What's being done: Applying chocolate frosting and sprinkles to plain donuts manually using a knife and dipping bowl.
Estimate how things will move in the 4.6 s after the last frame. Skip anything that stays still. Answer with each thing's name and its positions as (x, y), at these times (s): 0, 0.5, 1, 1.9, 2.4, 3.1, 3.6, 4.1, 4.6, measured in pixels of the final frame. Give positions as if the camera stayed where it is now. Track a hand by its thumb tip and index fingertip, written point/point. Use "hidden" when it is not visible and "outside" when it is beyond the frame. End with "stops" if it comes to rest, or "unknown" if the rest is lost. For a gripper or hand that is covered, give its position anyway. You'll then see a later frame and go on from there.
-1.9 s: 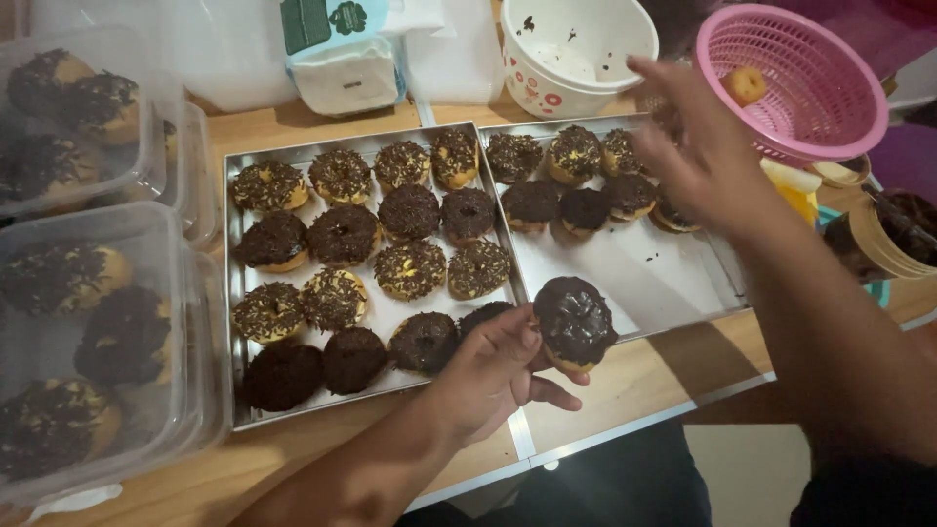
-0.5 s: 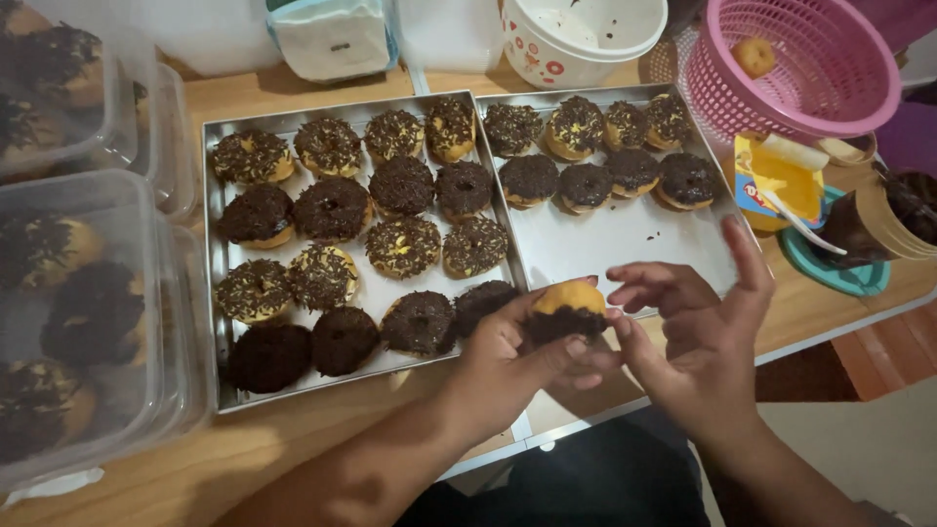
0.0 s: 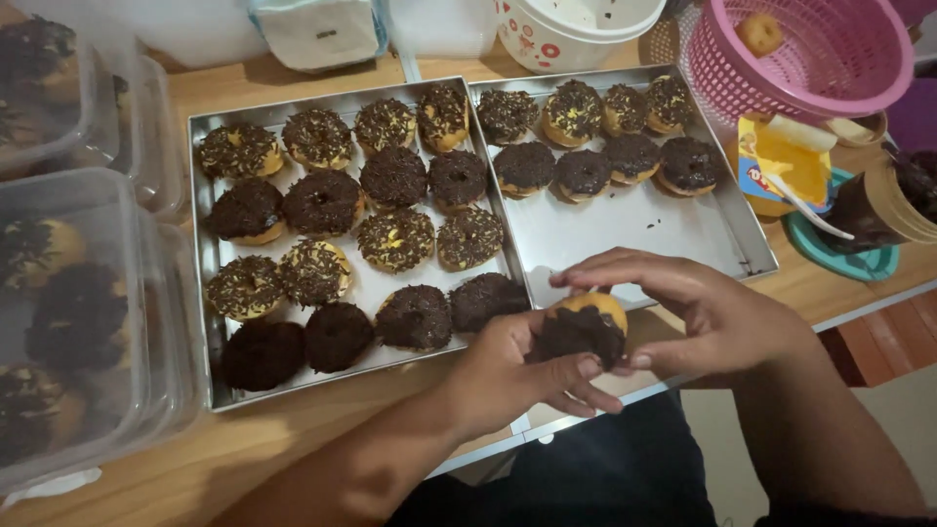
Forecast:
chocolate-frosted donut: (581, 331) (591, 340) (659, 245) (538, 227) (517, 236) stops
small crumpled stained tissue: (53, 485) (53, 485) (53, 485) (53, 485) (53, 485) (53, 485) (28, 476) outside (483, 443)
left hand: (599, 363)/(615, 329) (603, 373)/(623, 361) (431, 439)/(664, 427) (597, 402)/(622, 481) (571, 419)/(628, 409) (73, 501)/outside (57, 483)/(29, 491) outside (471, 471)/(475, 427)
right hand: (626, 359)/(571, 280) (631, 371)/(575, 305) (676, 286)/(678, 206) (551, 257)/(556, 211) (651, 299)/(656, 238) (609, 288)/(612, 251) (649, 305)/(637, 264) (640, 279)/(620, 286) (533, 444)/(495, 415)

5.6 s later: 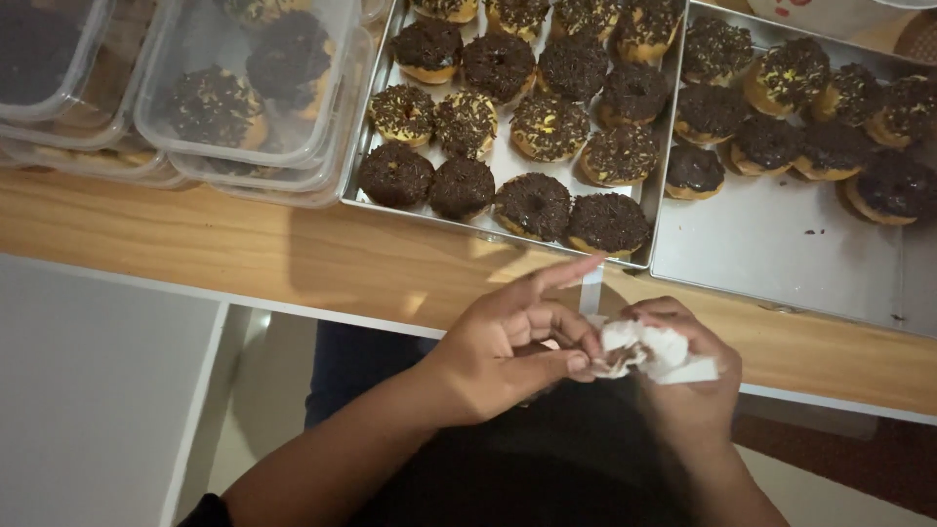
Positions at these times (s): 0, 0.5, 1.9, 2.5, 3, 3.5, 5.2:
small crumpled stained tissue: (649, 351) (618, 360) (505, 321) (438, 321) hidden hidden hidden
large white tissue: hidden hidden hidden hidden (536, 324) (554, 312) (579, 371)
left hand: (590, 372)/(598, 259) (589, 366)/(581, 336) (506, 321)/(515, 303) (436, 279)/(457, 306) (553, 335)/(560, 315) (570, 354)/(618, 340) (631, 357)/(647, 288)
right hand: (622, 357)/(635, 323) (605, 359)/(607, 344) outside unknown

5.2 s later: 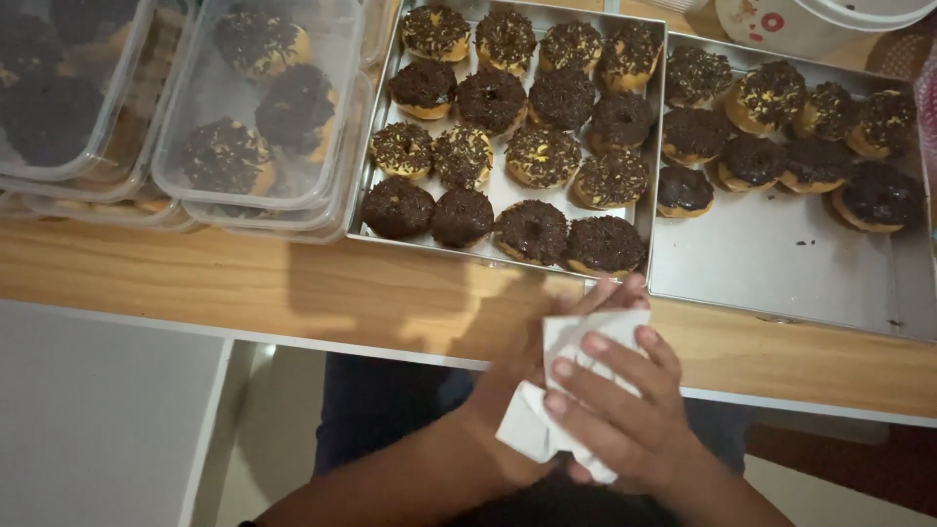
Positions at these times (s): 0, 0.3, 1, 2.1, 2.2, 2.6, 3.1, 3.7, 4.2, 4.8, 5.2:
large white tissue: (574, 384) (603, 380) (541, 381) (220, 241) (220, 241) (216, 253) (211, 263) stops
left hand: (621, 367)/(631, 298) (635, 417)/(635, 373) (586, 417)/(603, 395) (208, 283)/(213, 263) (204, 282)/(208, 260) (160, 285)/(150, 271) (586, 430)/(554, 421) (781, 379)/(780, 414) (739, 307)/(756, 383) (736, 305)/(749, 373) (735, 313)/(750, 377)
right hand: (591, 420)/(587, 363) (632, 421)/(613, 358) (619, 464)/(571, 367) (695, 389)/(673, 366) (688, 390)/(668, 362) (679, 376)/(674, 355) (736, 352)/(736, 381) outside (784, 6)/(809, 13) (814, 15)/(797, 29) outside

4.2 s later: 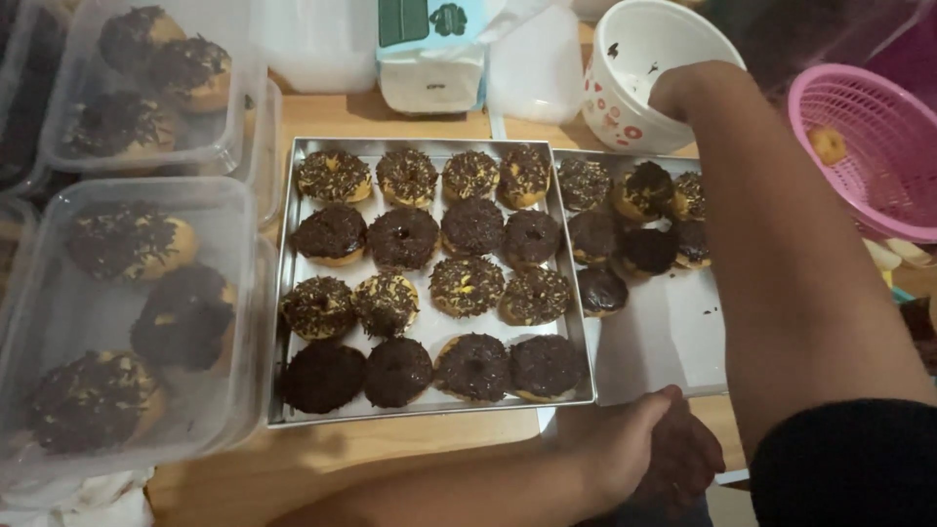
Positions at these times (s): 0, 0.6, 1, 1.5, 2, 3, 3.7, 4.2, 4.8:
left hand: (678, 386)/(716, 467) (674, 385)/(706, 458) (676, 392)/(708, 457) (680, 389)/(705, 458) (680, 391)/(704, 458) (693, 402)/(707, 463) (697, 410)/(709, 465) stops
right hand: (637, 113)/(656, 113) (661, 121)/(651, 129) (652, 114)/(652, 109) (690, 111)/(684, 110) (608, 279)/(595, 274) (608, 278)/(587, 278) (614, 273)/(605, 277) (604, 292)/(588, 290) (605, 287)/(589, 282)

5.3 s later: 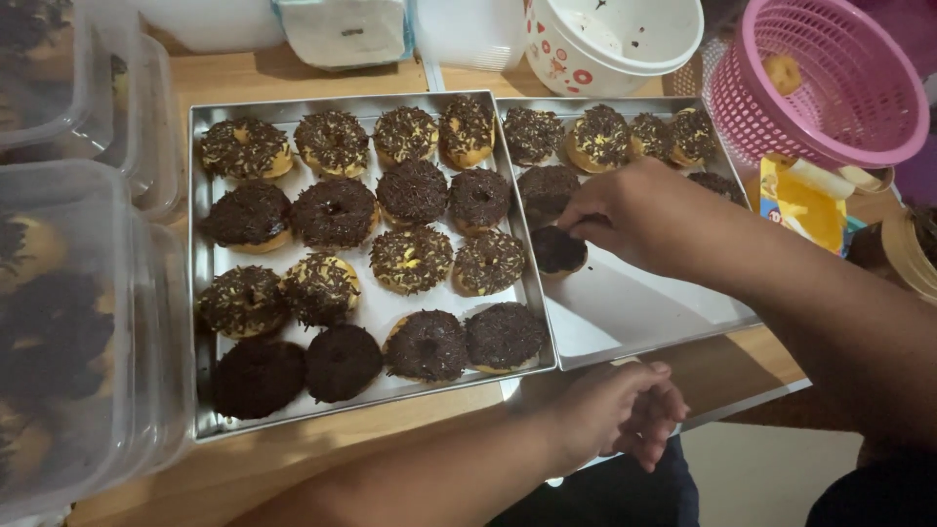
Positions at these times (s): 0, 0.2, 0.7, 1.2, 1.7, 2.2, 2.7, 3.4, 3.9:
chocolate-frosted donut: (558, 250) (558, 250) (558, 250) (558, 250) (558, 250) (559, 259) (560, 257) (568, 255) (573, 262)
left hand: (664, 367)/(678, 417) (663, 367)/(677, 418) (664, 366)/(677, 418) (688, 411)/(688, 460) stops
right hand: (577, 232)/(562, 229) (581, 230)/(566, 228) (581, 230)/(568, 231) (640, 276)/(634, 253) (576, 293)/(587, 243) (563, 295)/(579, 241) (563, 295)/(580, 240) (573, 292)/(583, 244) (583, 297)/(592, 240)

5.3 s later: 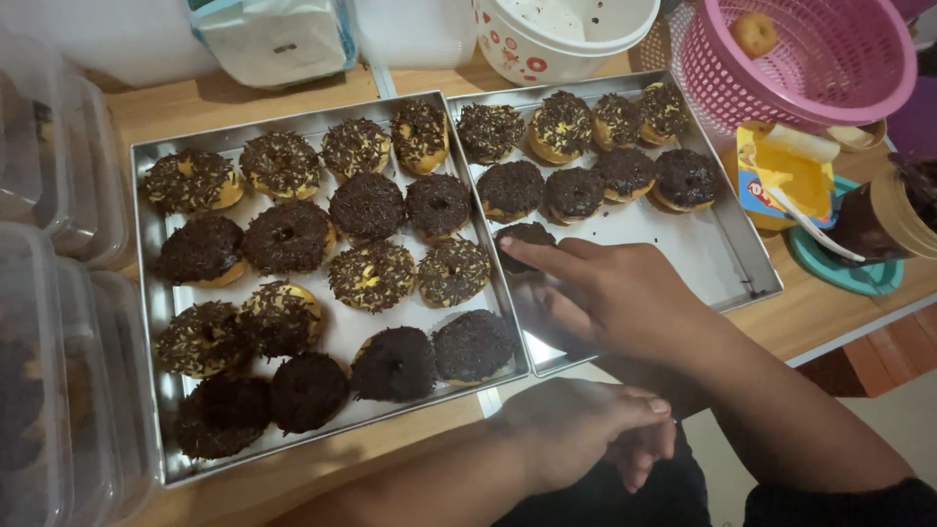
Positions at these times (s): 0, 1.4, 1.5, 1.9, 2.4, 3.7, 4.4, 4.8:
plain donut: (754, 34) (754, 34) (754, 34) (754, 34) (749, 33) (804, 16) (739, 413) (690, 429)
left hand: (666, 405)/(665, 452) (665, 406)/(664, 452) (667, 406)/(664, 451) (663, 407)/(662, 454) (654, 410)/(661, 460) (657, 406)/(657, 455) (691, 481)/(673, 382) (669, 435)/(683, 371)
right hand: (542, 295)/(511, 242) (558, 249)/(558, 242) (552, 248)/(564, 248) outside (737, 42)/(733, 35) (776, 29)/(777, 21) (799, 418)/(723, 366) (718, 408)/(698, 445)

